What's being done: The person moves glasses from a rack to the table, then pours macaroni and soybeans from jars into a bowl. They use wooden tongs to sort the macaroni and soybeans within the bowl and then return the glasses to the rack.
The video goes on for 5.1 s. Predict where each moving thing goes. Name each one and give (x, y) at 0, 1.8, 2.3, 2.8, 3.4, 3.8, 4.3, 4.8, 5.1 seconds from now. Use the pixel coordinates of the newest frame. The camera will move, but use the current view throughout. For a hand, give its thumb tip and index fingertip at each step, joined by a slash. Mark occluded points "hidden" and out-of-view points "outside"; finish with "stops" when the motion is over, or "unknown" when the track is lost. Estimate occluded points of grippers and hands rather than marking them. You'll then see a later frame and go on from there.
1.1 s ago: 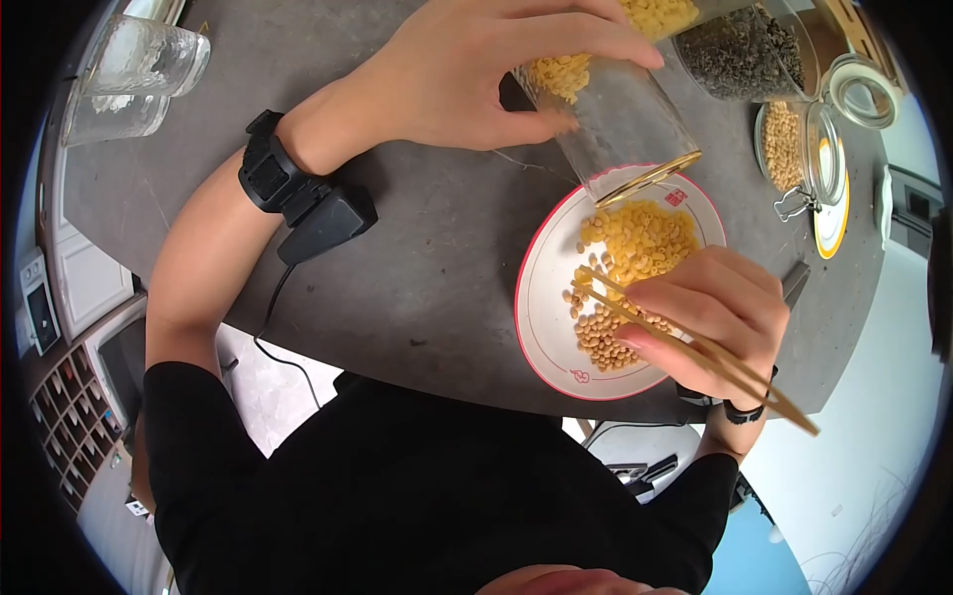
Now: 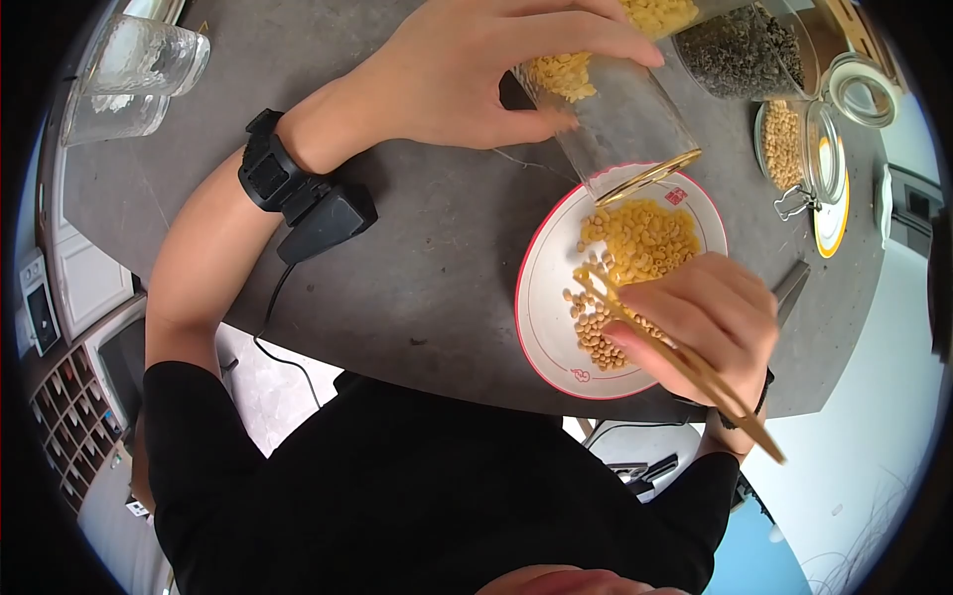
gold-rimmed clear glass: (608, 115) hidden (609, 113) (609, 116) (611, 99) (605, 51) outside outside outside
wooden tongs: (682, 360) (713, 323) (689, 336) (736, 339) (710, 334) (712, 244) (594, 154) (558, 155) (555, 176)
single yellow macaroni piece: hidden hidden hidden (496, 173) (552, 190) (552, 190) (552, 190) (548, 197) (533, 187)
right hand: (609, 338)/(639, 300) (639, 306)/(667, 269) (626, 314)/(652, 280) (657, 343)/(693, 289) (638, 346)/(666, 283) (623, 249)/(656, 184) (528, 201)/(547, 163) (512, 202)/(520, 169) (501, 209)/(515, 176)

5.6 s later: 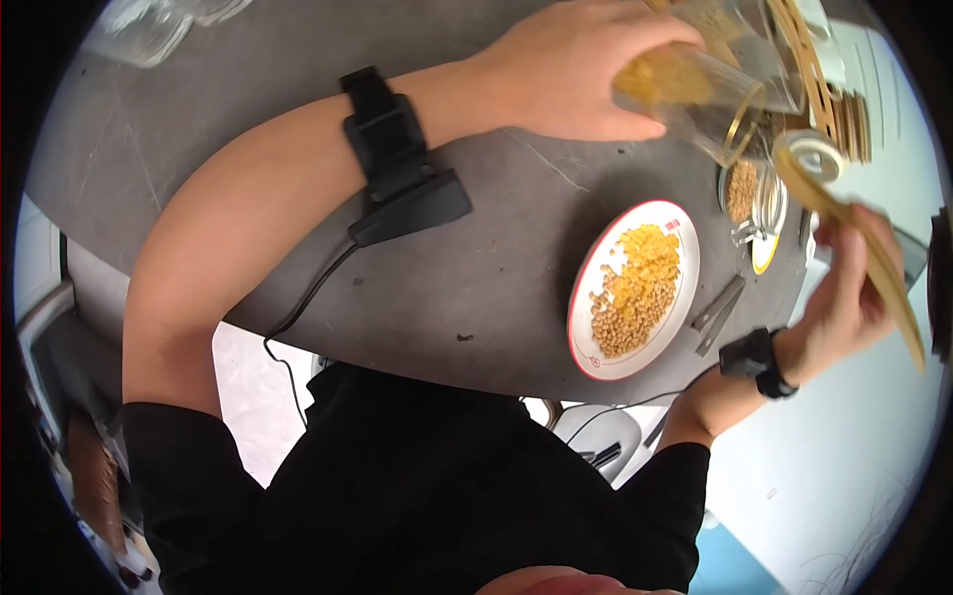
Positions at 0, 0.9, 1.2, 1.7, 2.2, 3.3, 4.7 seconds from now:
gold-rimmed clear glass: (691, 98) (629, 121) (630, 123) (644, 138) hidden (661, 154) (663, 157)
wooden tongs: (856, 241) (713, 322) (715, 328) (728, 297) (726, 274) (688, 353) (693, 335)
left hand: (653, 114)/(701, 33) (601, 124)/(673, 68) (605, 123)/(681, 72) (617, 137)/(690, 90) unknown
right hand: (834, 227)/(850, 199) (671, 329)/(681, 317) (672, 331)/(682, 321) (721, 283)/(710, 282) (709, 262)/(692, 262) (647, 334)/(666, 320) (648, 331)/(671, 299)

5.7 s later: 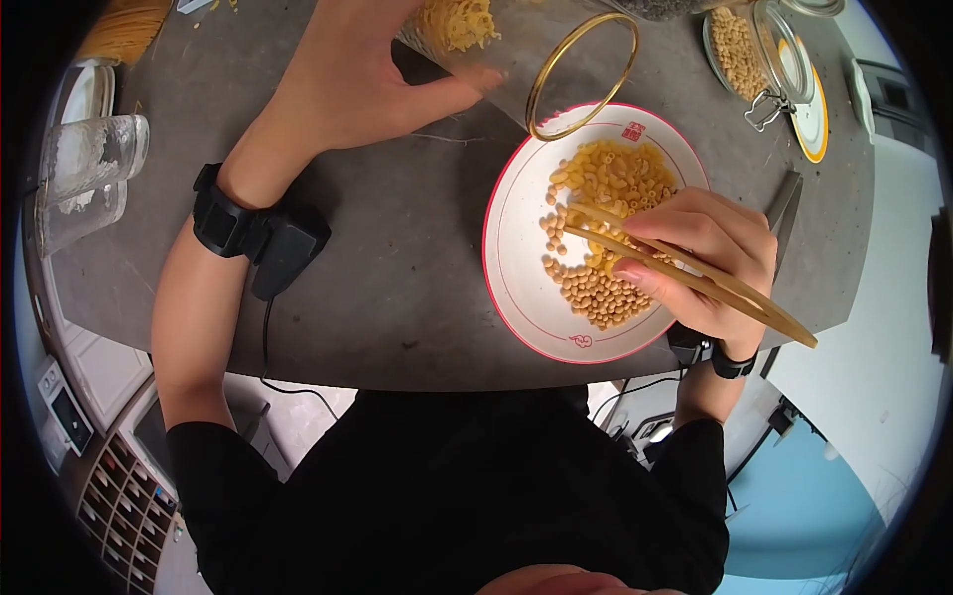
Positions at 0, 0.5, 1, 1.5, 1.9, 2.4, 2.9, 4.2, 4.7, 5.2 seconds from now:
wooden tongs: (689, 274) (769, 217) (749, 257) (727, 302) (723, 291) (748, 272) (733, 282) (731, 284) (744, 299) (711, 285)
right hand: (614, 278)/(638, 225) (712, 237)/(752, 156) (682, 267)/(703, 229) (643, 301)/(675, 264) (641, 288)/(669, 259) (684, 276)/(705, 249) (652, 284)/(677, 264) (653, 285)/(677, 268) (669, 297)/(696, 273) (619, 292)/(647, 273)

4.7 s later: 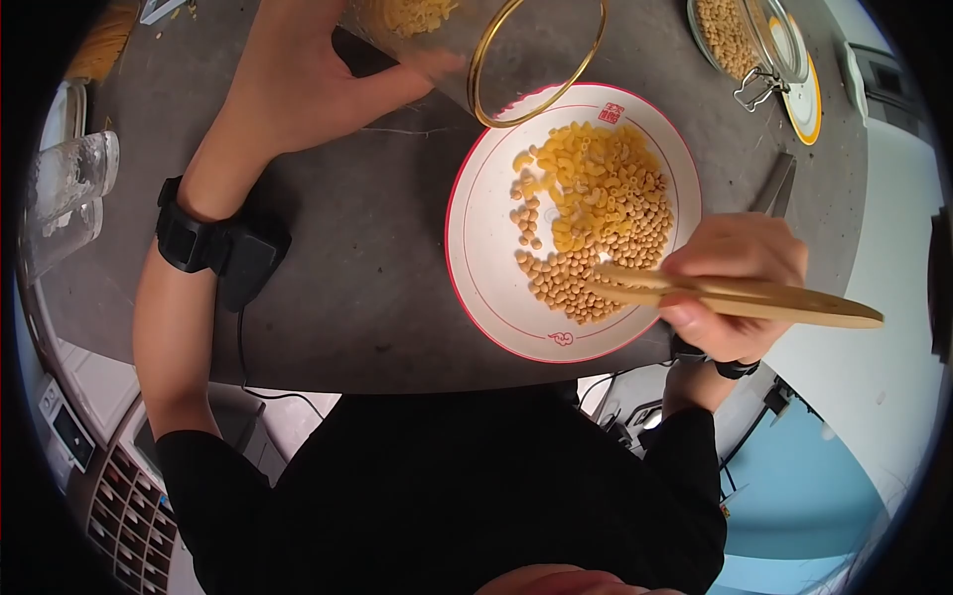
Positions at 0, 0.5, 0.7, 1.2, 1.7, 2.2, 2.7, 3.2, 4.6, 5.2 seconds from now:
wooden tongs: (736, 297) (699, 280) (695, 297) (690, 320) (709, 284) (679, 294) (679, 287) (690, 259) (666, 261) (666, 254)
right hand: (652, 295)/(682, 268) (598, 289)/(628, 268) (593, 299)/(624, 269) (593, 308)/(624, 283) (625, 271)/(658, 234) (589, 285)/(622, 244) (596, 295)/(622, 247) (613, 273)/(633, 226) (586, 283)/(601, 225) (581, 272)/(599, 215)

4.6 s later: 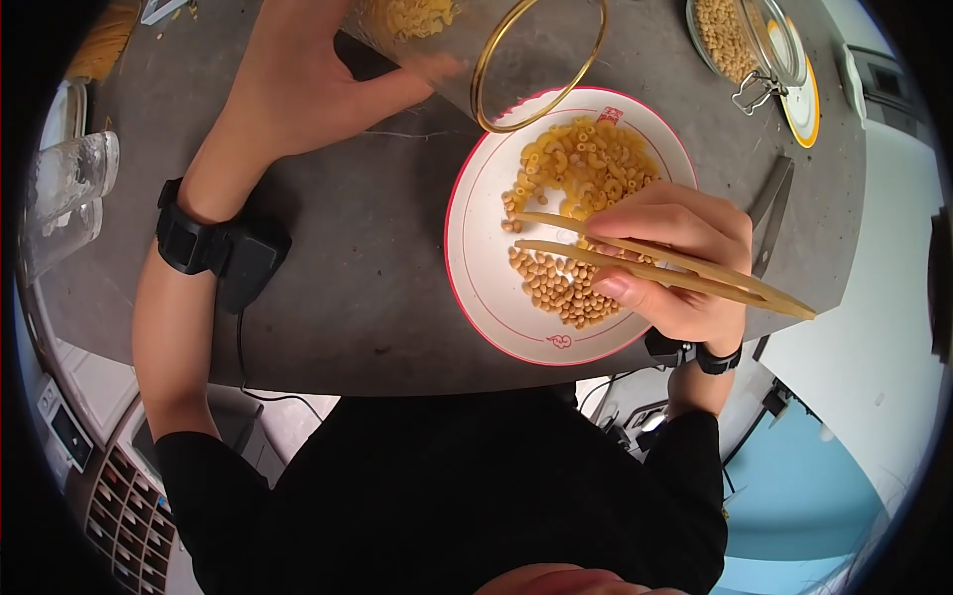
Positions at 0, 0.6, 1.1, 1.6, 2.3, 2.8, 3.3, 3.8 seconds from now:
wooden tongs: (664, 265) (664, 258) (653, 270) (729, 244) (719, 255) (684, 272) (681, 274) (706, 268)
right hand: (584, 287)/(599, 228) (579, 275)/(597, 219) (575, 284)/(589, 232) (657, 247)/(673, 228) (631, 252)/(656, 229) (595, 271)/(630, 227) (596, 274)/(627, 228) (612, 267)/(645, 226)

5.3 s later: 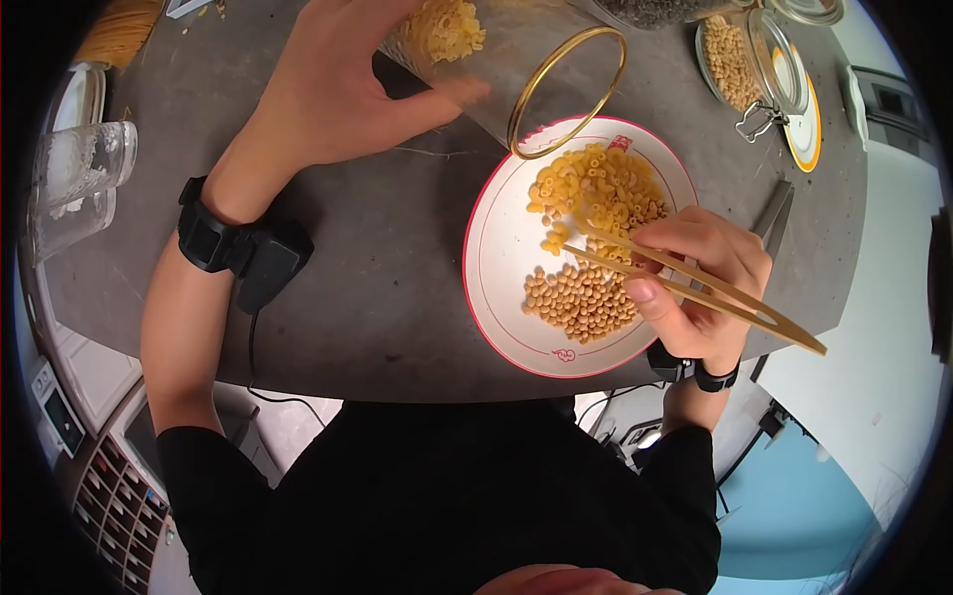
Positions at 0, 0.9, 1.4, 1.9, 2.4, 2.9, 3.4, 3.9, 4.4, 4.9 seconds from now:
wooden tongs: (695, 286) (686, 266) (685, 275) (690, 277) (683, 286) (681, 285) (657, 308) (703, 294) (741, 261) (652, 335)
right hand: (615, 278)/(645, 244) (621, 272)/(635, 232) (616, 275)/(638, 236) (620, 276)/(642, 239) (607, 276)/(635, 244) (602, 275)/(634, 245) (588, 288)/(619, 255) (643, 299)/(661, 249) (674, 263)/(701, 198) (581, 321)/(609, 280)

